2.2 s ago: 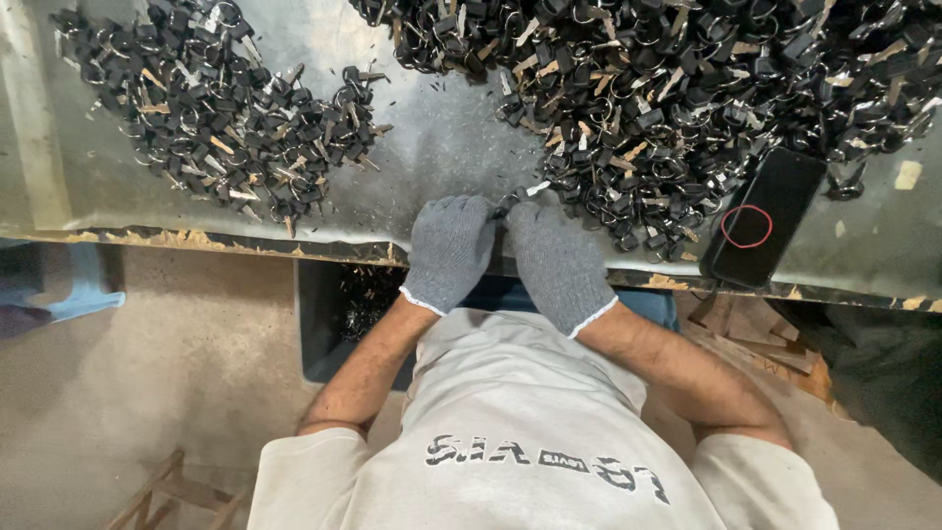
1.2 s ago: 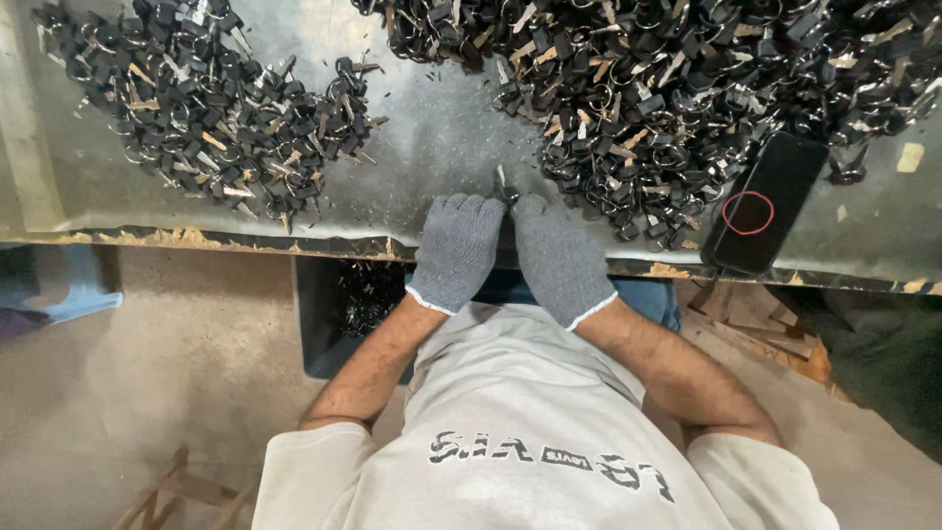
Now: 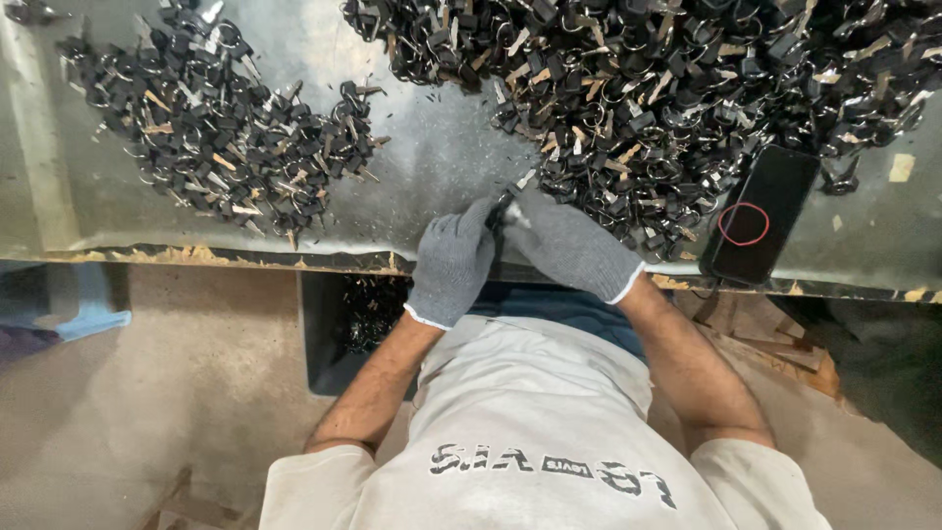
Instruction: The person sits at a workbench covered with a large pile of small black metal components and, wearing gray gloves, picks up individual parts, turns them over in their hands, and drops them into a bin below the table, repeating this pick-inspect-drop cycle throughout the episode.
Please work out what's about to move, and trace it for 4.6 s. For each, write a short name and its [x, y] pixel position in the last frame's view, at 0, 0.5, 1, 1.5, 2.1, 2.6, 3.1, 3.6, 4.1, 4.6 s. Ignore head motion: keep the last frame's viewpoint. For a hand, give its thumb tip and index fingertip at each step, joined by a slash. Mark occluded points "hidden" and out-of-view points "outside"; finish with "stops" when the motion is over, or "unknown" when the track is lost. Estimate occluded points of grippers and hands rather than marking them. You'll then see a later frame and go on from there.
pair of black-headed keys on a ring: [505, 200] [514, 212] [443, 185] hidden hidden hidden hidden hidden hidden hidden
pair of black-headed keys on a ring: hidden hidden hidden hidden [503, 169] [502, 200] [503, 197] [502, 196] [499, 194] [511, 211]
left hand: [485, 230]/[488, 196] [496, 247]/[490, 246] [439, 199]/[431, 201] [498, 149]/[496, 140] [516, 182]/[510, 155] [491, 224]/[494, 205] [490, 222]/[495, 208] [488, 225]/[487, 183] [486, 221]/[486, 187] [495, 243]/[489, 238]
right hand: [500, 239]/[506, 190] [523, 243]/[537, 235] [519, 247]/[537, 212] [523, 244]/[540, 212] [522, 254]/[533, 211] [517, 236]/[524, 189] [523, 235]/[523, 195] [525, 228]/[534, 201] [513, 218]/[529, 183] [523, 239]/[533, 232]

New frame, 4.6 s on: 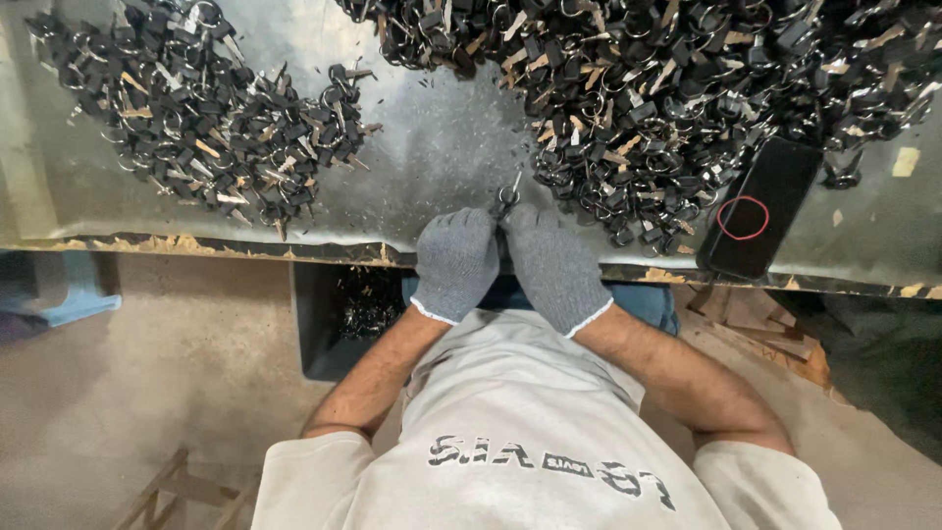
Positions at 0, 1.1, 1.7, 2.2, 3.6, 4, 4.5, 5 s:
left hand: [490, 233]/[484, 228] [489, 208]/[489, 196] [490, 209]/[487, 186] [485, 213]/[488, 181] [485, 207]/[474, 207] [529, 122]/[520, 95] [490, 186]/[496, 157] [485, 209]/[487, 197]
right hand: [519, 228]/[528, 222] [516, 216]/[527, 195] [511, 211]/[523, 205] [506, 212]/[520, 173] [529, 220]/[536, 207] [511, 231]/[534, 211] [518, 229]/[533, 191] [518, 210]/[530, 189]

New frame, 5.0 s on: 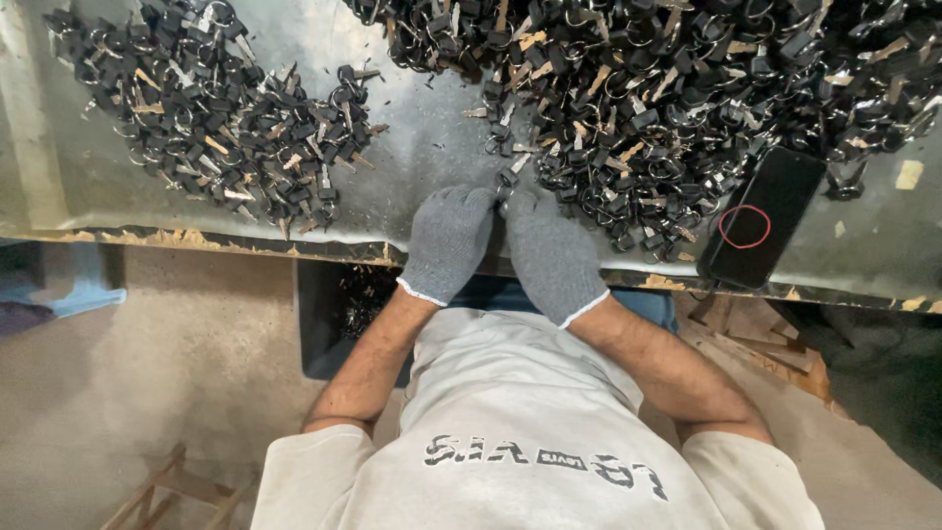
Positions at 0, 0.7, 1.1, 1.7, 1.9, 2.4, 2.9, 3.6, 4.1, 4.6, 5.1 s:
pair of black-headed keys on a ring: [505, 187] [501, 189] [505, 190] [511, 204] [512, 216] [510, 197] [515, 189] [510, 191] [504, 198] [513, 202] hidden
left hand: [488, 213]/[491, 201] [480, 217]/[480, 173] [488, 219]/[487, 198] [497, 232]/[492, 220] [508, 200]/[524, 182] [492, 217]/[489, 202] [488, 219]/[496, 199] [487, 216]/[483, 181] [488, 221]/[483, 190] [495, 232]/[486, 228] [362, 145]/[333, 114]
right hand: [521, 215]/[533, 194] [520, 230]/[534, 186] [521, 232]/[540, 175] [517, 248]/[533, 226] [509, 268]/[524, 247] [504, 234]/[518, 209] [524, 215]/[527, 209] [523, 227]/[528, 204] [515, 228]/[539, 198] [510, 248]/[526, 232] [521, 238]/[537, 206]

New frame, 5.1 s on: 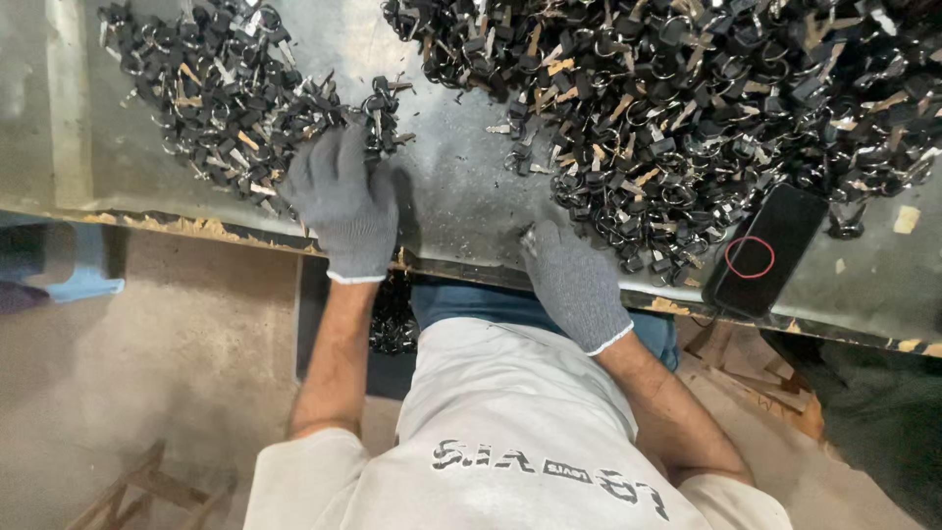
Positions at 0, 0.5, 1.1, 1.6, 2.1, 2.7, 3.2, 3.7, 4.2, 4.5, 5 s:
smaller pile of black-headed keys: [250, 106] [211, 105] [203, 52] [181, 44] [154, 34] outside outside hidden hidden hidden outside
left hand: [384, 154]/[360, 122] [394, 105]/[331, 48] [278, 62]/[104, 11] unknown
right hand: [529, 256]/[547, 226] [531, 246]/[546, 227] [532, 246]/[551, 208] [533, 244]/[548, 218] [537, 246]/[554, 201] [538, 249]/[557, 212] [541, 262]/[557, 261] [547, 265]/[563, 266] [551, 263]/[566, 262] [552, 253]/[573, 246] [544, 248]/[562, 251]

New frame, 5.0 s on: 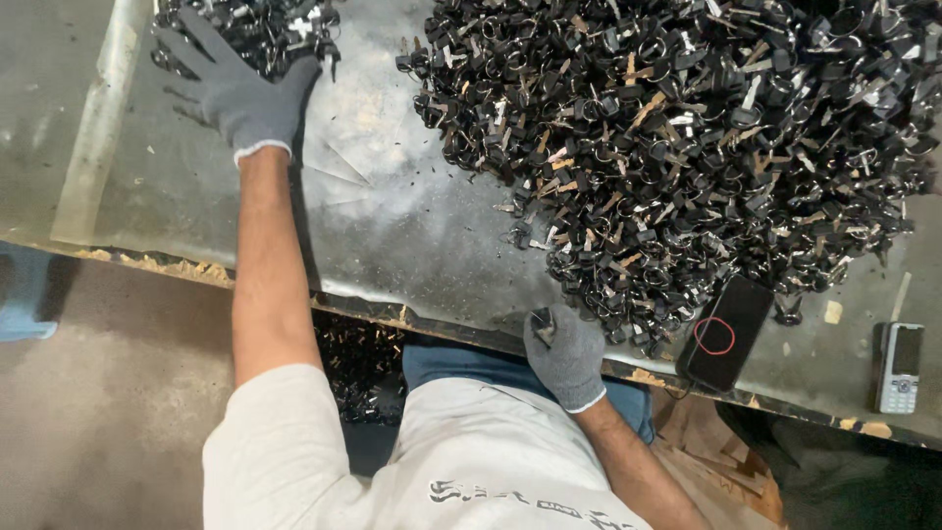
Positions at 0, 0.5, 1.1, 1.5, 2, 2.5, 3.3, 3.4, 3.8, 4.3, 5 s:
smaller pile of black-headed keys: [247, 26] [263, 67] stops
pair of black-headed keys on a ring: [523, 236] [523, 236] [523, 236] [523, 236] [523, 236] [523, 236] [523, 236] [523, 236] [523, 236] [523, 236] [511, 277]
left hand: [324, 71]/outside [599, 423]/[623, 363] outside outside outside outside/[633, 484] [506, 303]/[492, 283] [507, 298]/[493, 279] [508, 295]/[495, 272] [511, 307]/[502, 286] [482, 246]/[475, 207]
right hand: [528, 318]/[544, 322] [521, 315]/[539, 306] [516, 305]/[539, 278] [516, 306]/[538, 269] [517, 305]/[538, 270] [508, 313]/[525, 275] [513, 316]/[530, 289] [514, 317]/[532, 290] [508, 320]/[526, 294] [504, 337]/[520, 308] [514, 323]/[530, 315]

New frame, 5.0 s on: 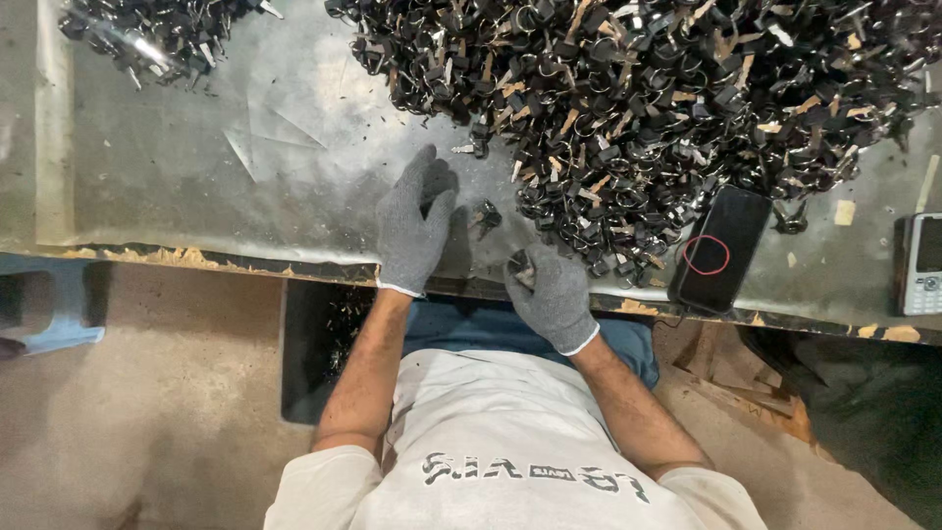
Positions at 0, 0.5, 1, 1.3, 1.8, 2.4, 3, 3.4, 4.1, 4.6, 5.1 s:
pair of black-headed keys on a ring: [484, 219] [493, 225] [492, 227] [493, 230] [497, 217] [494, 247] [508, 235] [495, 223] [495, 224] [488, 218] [500, 227]
left hand: [454, 193]/[441, 152] [487, 239]/[486, 214] [479, 250]/[485, 230] [480, 253]/[482, 237] [474, 257]/[487, 224] [482, 263]/[470, 260] [491, 241]/[492, 219] [487, 248]/[477, 233] [477, 252]/[477, 236] [471, 242]/[477, 224] [482, 250]/[482, 237]
right hand: [505, 269]/[520, 257] [506, 273]/[521, 243] [508, 254]/[522, 231] [505, 260]/[520, 230] [504, 261]/[519, 251] [510, 270]/[524, 262] [505, 285]/[525, 270] [500, 267]/[517, 229] [504, 260]/[517, 247] [506, 243]/[505, 231] [506, 262]/[521, 259]

